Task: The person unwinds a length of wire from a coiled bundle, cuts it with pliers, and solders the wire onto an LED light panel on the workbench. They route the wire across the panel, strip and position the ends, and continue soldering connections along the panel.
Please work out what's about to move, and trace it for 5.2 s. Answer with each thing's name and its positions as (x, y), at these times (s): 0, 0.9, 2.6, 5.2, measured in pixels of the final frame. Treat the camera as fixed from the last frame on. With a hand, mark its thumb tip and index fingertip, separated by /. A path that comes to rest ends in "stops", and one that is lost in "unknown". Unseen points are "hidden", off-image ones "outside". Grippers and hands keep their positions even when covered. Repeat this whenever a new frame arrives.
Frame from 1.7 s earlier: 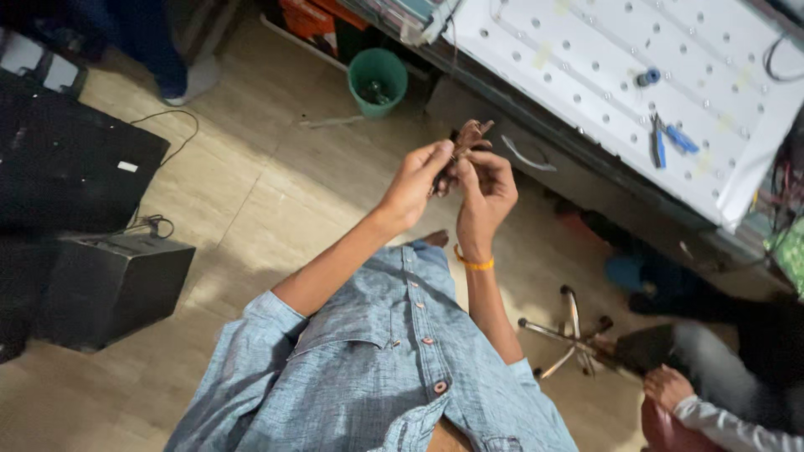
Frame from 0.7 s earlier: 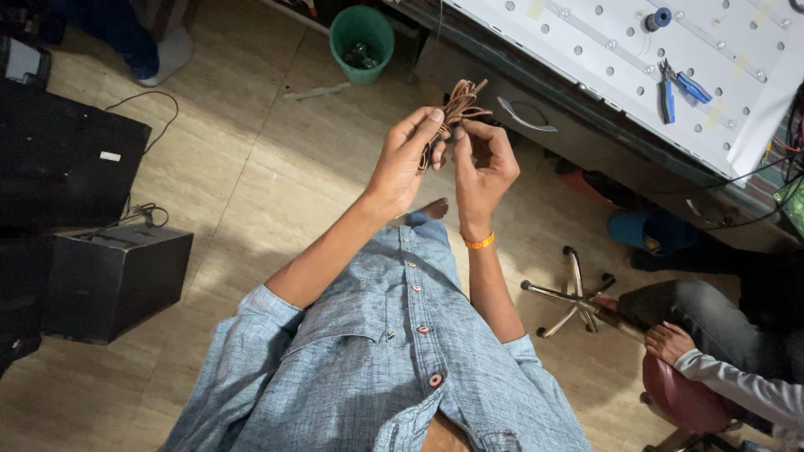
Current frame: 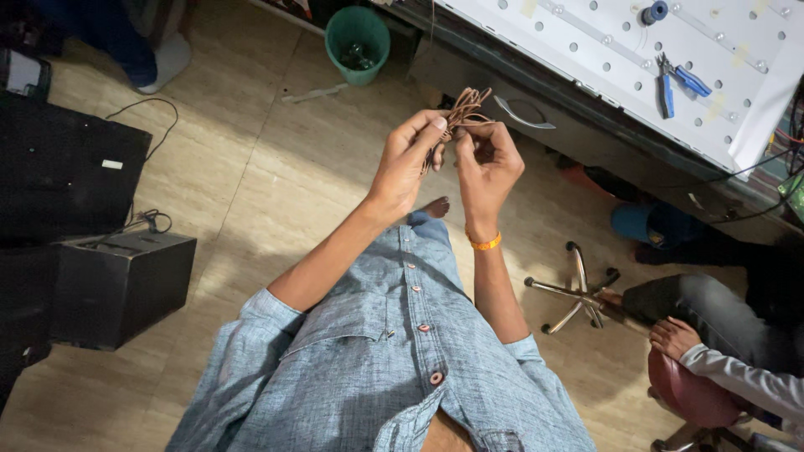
coiled copper-colored wire bundle: (457, 119) (454, 122) outside outside
left hand: (440, 122)/(455, 122) (445, 131)/(447, 129) outside unknown
right hand: (464, 131)/(464, 131) (491, 131)/(498, 123) (439, 95)/(440, 87) outside

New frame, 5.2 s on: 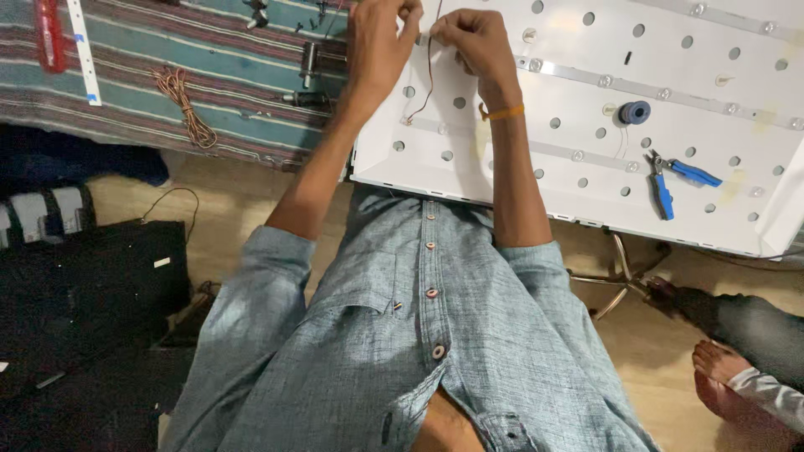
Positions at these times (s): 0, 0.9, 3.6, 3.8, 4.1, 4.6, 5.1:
blue-handled cutting pliers: (672, 178) (672, 178) (672, 178) (672, 178) (673, 187) (606, 131) (460, 46)
thin red-brown wire lead: (430, 50) (436, 73) hidden (429, 60) (432, 51) (437, 44) (439, 44)
right hand: (438, 30)/(439, 39) (433, 90)/(434, 88) (531, 99)/(546, 80) (623, 173)/(673, 142) (645, 206)/(680, 173) (630, 128)/(627, 105) (453, 55)/(458, 31)

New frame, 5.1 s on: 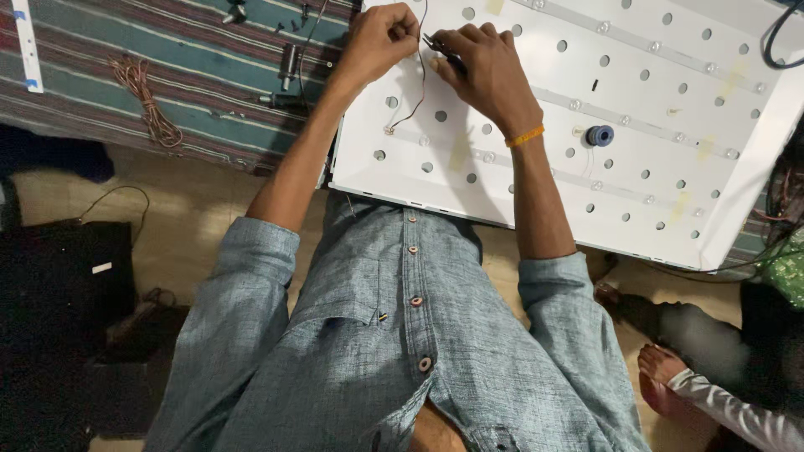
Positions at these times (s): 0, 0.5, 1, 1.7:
blue-handled cutting pliers: (447, 55) (447, 57) (445, 74) (488, 103)
thin red-brown wire lead: (420, 53) (421, 63) (411, 77) (396, 76)
left hand: (421, 36)/(418, 33) (418, 51)/(416, 47) (414, 69)/(411, 63) (390, 67)/(387, 63)
right hand: (433, 64)/(438, 42) (435, 73)/(437, 47) (428, 90)/(429, 67) (475, 110)/(486, 84)

